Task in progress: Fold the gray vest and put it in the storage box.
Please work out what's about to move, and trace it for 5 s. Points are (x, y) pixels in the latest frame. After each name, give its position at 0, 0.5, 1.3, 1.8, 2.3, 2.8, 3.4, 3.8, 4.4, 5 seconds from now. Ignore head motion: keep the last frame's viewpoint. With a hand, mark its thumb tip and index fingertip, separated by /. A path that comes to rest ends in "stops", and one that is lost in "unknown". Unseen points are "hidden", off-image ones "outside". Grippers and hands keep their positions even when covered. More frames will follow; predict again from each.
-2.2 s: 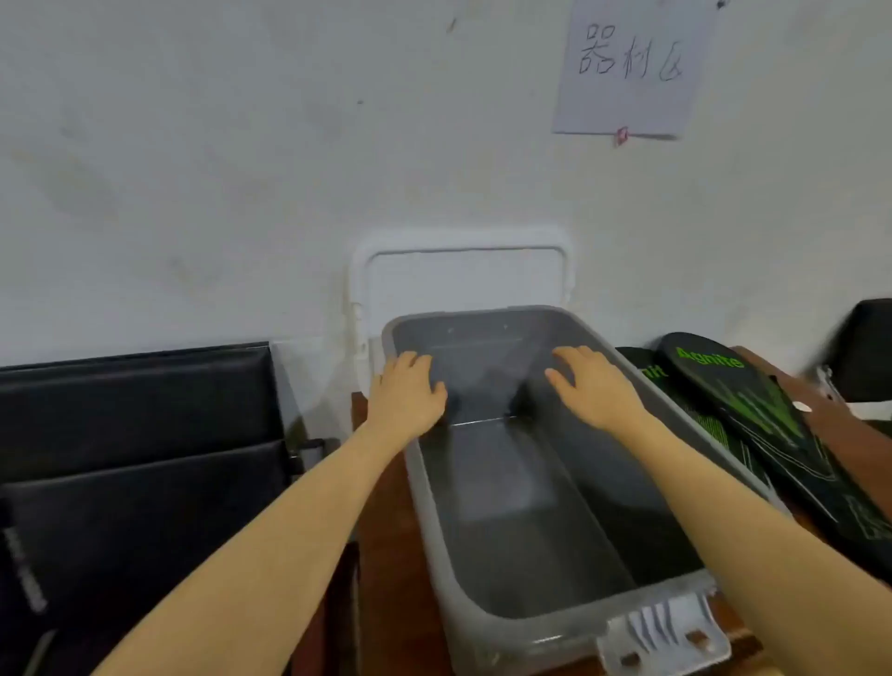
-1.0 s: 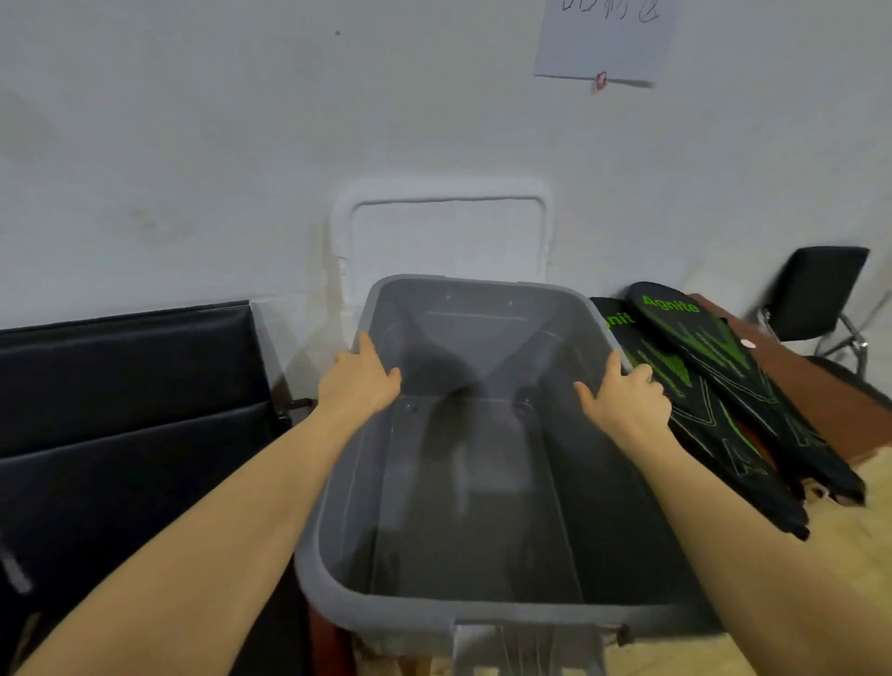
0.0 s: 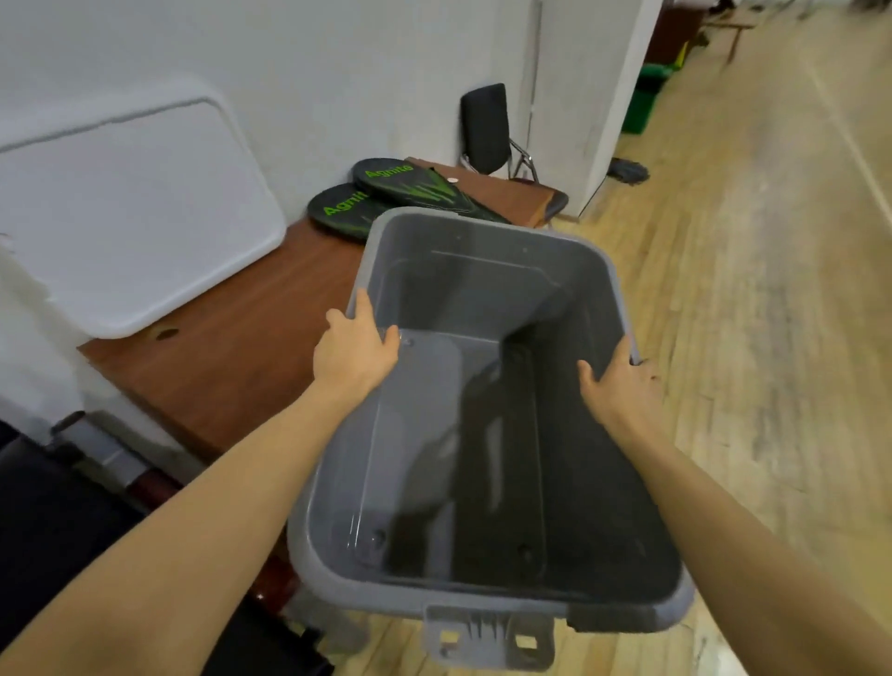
gray plastic storage box: (488, 418) (565, 499) (514, 554) (506, 561) (516, 580) (515, 571) (479, 589) (479, 603) (359, 663) (359, 663)
left hand: (393, 324)/(356, 284) (491, 425)/(463, 387) (463, 511)/(444, 491) (452, 527)/(443, 508) (440, 573)/(442, 553) (437, 567)/(441, 549) (437, 633)/(433, 618) (431, 636)/(431, 612) (327, 647)/(320, 619) outside
right hand: (583, 361)/(633, 336) (642, 446)/(691, 430) (555, 506)/(578, 499) (542, 513)/(562, 498) (452, 590)/(456, 560) (451, 600)/(444, 566) (458, 638)/(446, 619) (454, 651)/(441, 632) (359, 613)/(345, 596) outside

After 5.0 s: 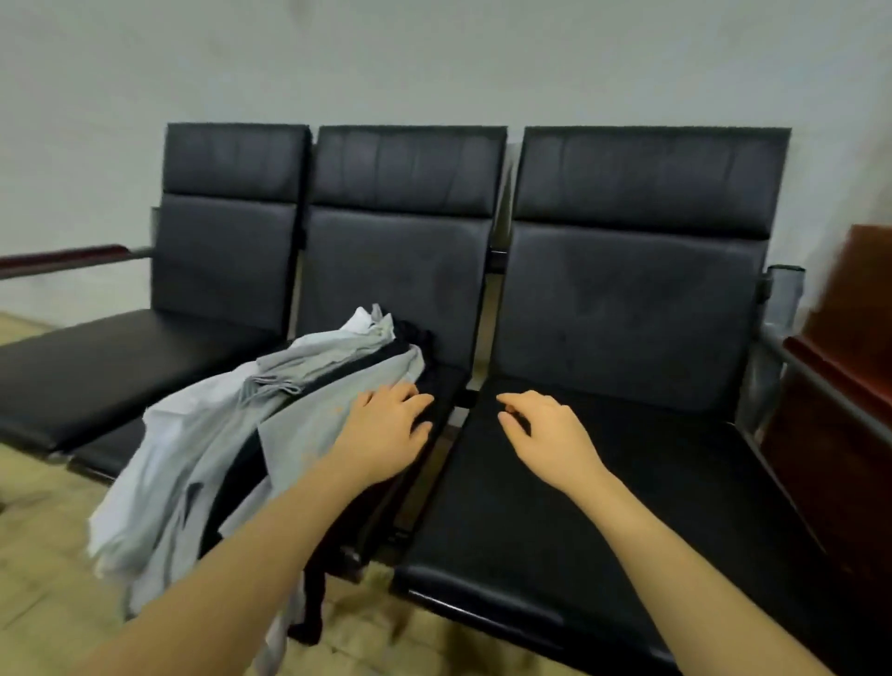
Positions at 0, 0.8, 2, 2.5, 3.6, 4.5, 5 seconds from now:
gray vest: (314, 439) (291, 471) (749, 470) (674, 576) (644, 525) (615, 553) (611, 555)
left hand: (432, 413)/(436, 384) (310, 427)/(310, 407) (626, 301)/(626, 293) (609, 513)/(607, 480) (547, 494)/(539, 485) (517, 450)/(521, 454) (549, 471)/(568, 470)
right hand: (501, 410)/(496, 388) (351, 414)/(350, 419) (742, 315)/(736, 319) (686, 519)/(678, 507) (634, 512)/(639, 509) (567, 540)/(559, 524) (648, 584)/(649, 568)

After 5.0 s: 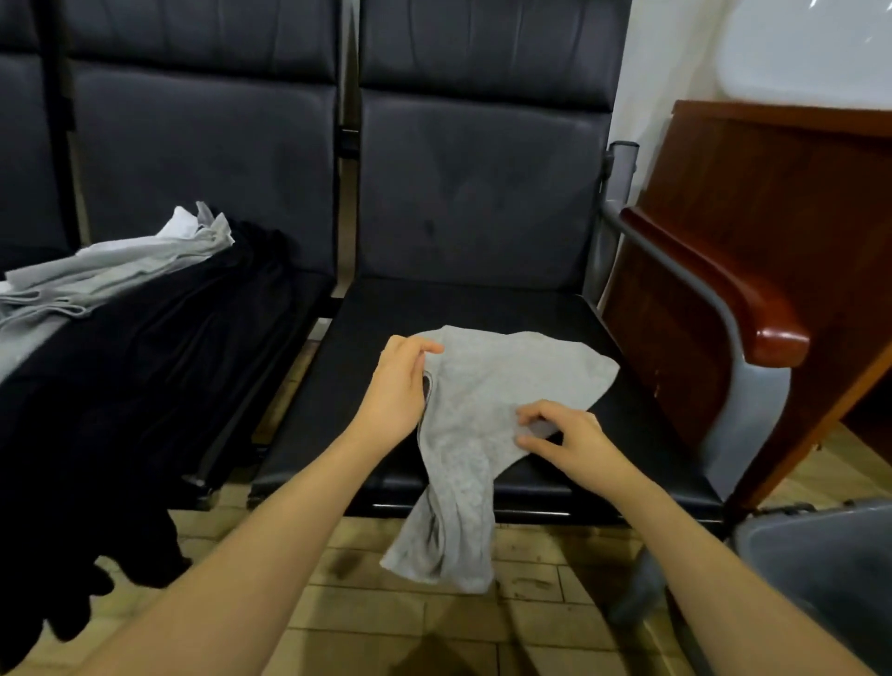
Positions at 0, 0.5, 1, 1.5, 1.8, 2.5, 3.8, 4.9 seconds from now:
gray vest: (481, 418) (511, 410) (514, 425) (496, 423) (505, 416) (511, 412) (524, 429) (522, 445)
left hand: (418, 353)/(438, 350) (535, 447)/(519, 415) (493, 372)/(492, 377) (464, 377)/(458, 377) (499, 443)/(497, 416) (538, 426)/(532, 385) (464, 428)/(468, 421) (435, 298)/(437, 296)
right hand: (516, 439)/(517, 426) (549, 404)/(549, 409) (551, 358)/(554, 372) (501, 432)/(507, 413) (527, 408)/(519, 397) (551, 388)/(537, 383) (598, 427)/(594, 425) (653, 333)/(639, 325)

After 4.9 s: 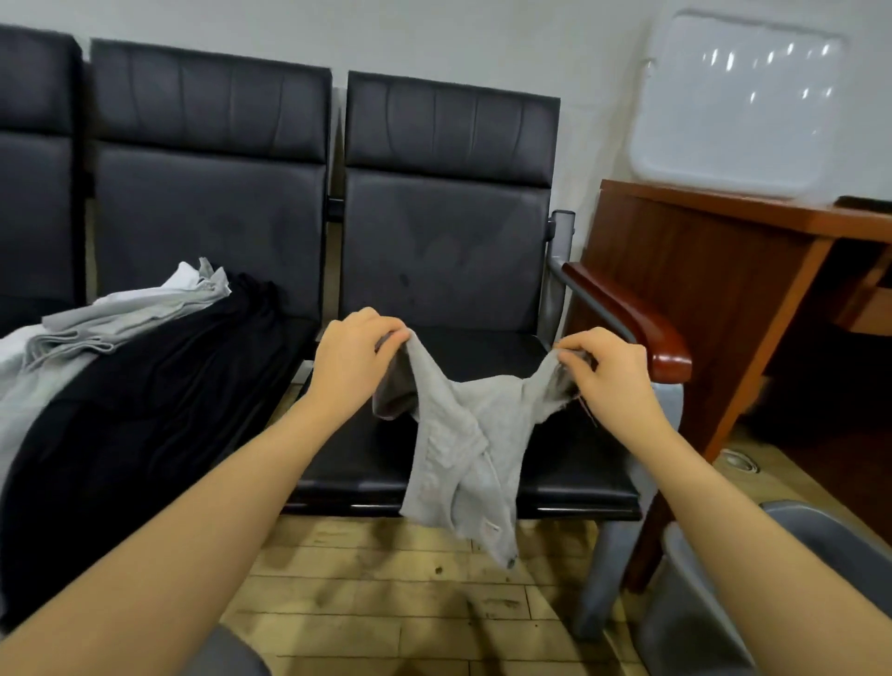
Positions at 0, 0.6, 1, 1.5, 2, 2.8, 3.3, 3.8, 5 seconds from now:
gray vest: (471, 439) (469, 374) (487, 403) (472, 429) (475, 468) (453, 489) (449, 482) (450, 429) (448, 415)
left hand: (403, 328)/(405, 327) (382, 112)/(388, 112) (403, 197)/(395, 198) (361, 252)/(349, 258) (379, 316)/(367, 319) (368, 387)/(365, 388) (384, 385)/(386, 386) (389, 304)/(389, 307) (366, 378)/(351, 408)
right hand: (562, 351)/(553, 346) (679, 134)/(661, 136) (662, 194)/(640, 209) (634, 275)/(632, 280) (604, 331)/(607, 324) (531, 390)/(528, 394) (517, 394)/(513, 393) (505, 313)/(504, 314) (532, 410)/(524, 412)

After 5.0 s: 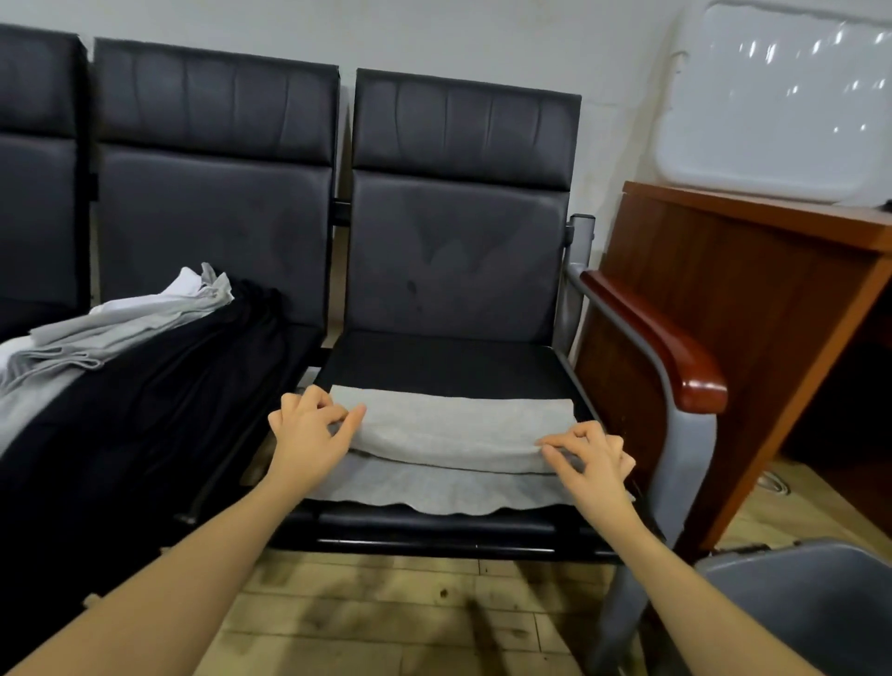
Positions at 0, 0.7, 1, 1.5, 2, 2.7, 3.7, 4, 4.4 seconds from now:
gray vest: (453, 446) (456, 458) (453, 473) (447, 477) (439, 468) (503, 479) (501, 492) stops
left hand: (364, 405)/(349, 435) (428, 478)/(413, 441) (390, 438)/(382, 418) (341, 426)/(344, 397) (384, 389)/(387, 366) (548, 419)/(554, 392) (464, 400)/(473, 384) (450, 400)/(458, 377) (474, 420)/(482, 406)
right hand: (545, 443)/(537, 444) (494, 478)/(498, 447) (496, 460)/(495, 444) (451, 452)/(450, 426) (441, 440)/(436, 420) (553, 448)/(541, 448) (540, 415)/(539, 418) (535, 406)/(539, 410) (525, 405)/(524, 392)

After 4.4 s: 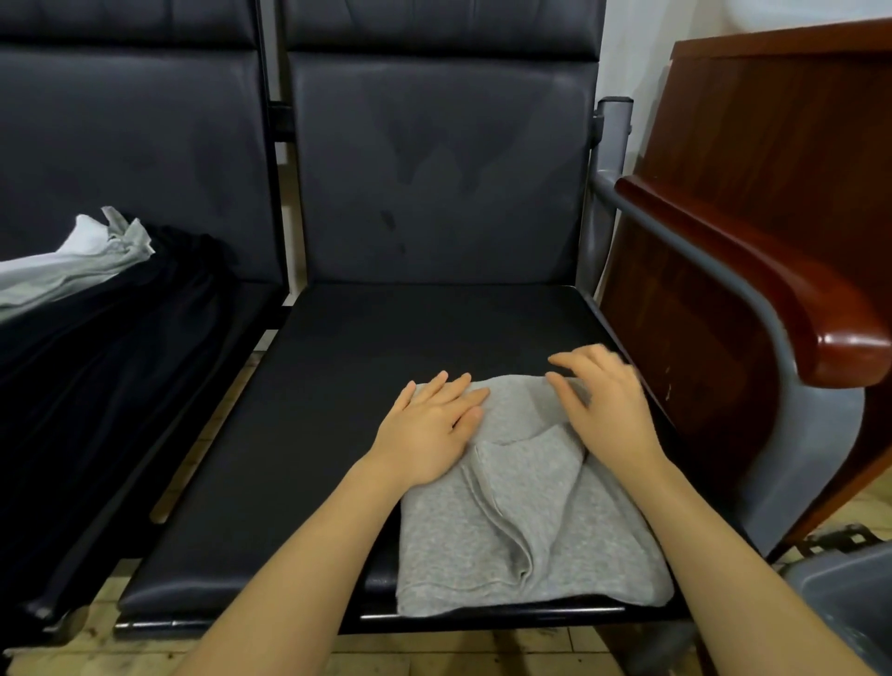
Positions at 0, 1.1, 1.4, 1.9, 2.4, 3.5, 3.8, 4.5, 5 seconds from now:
gray vest: (519, 495) (511, 444) (505, 446) (504, 437) (498, 479) (631, 435) outside outside outside
left hand: (477, 404)/(488, 381) (455, 506)/(447, 439) (460, 504)/(455, 437) (522, 545)/(505, 464) (457, 483)/(454, 445) (599, 408)/(604, 348) outside outside outside
right hand: (550, 378)/(547, 358) (463, 456)/(464, 455) (534, 443)/(531, 446) (552, 483)/(551, 426) (572, 488)/(562, 495) (791, 452)/(786, 378) outside outside outside

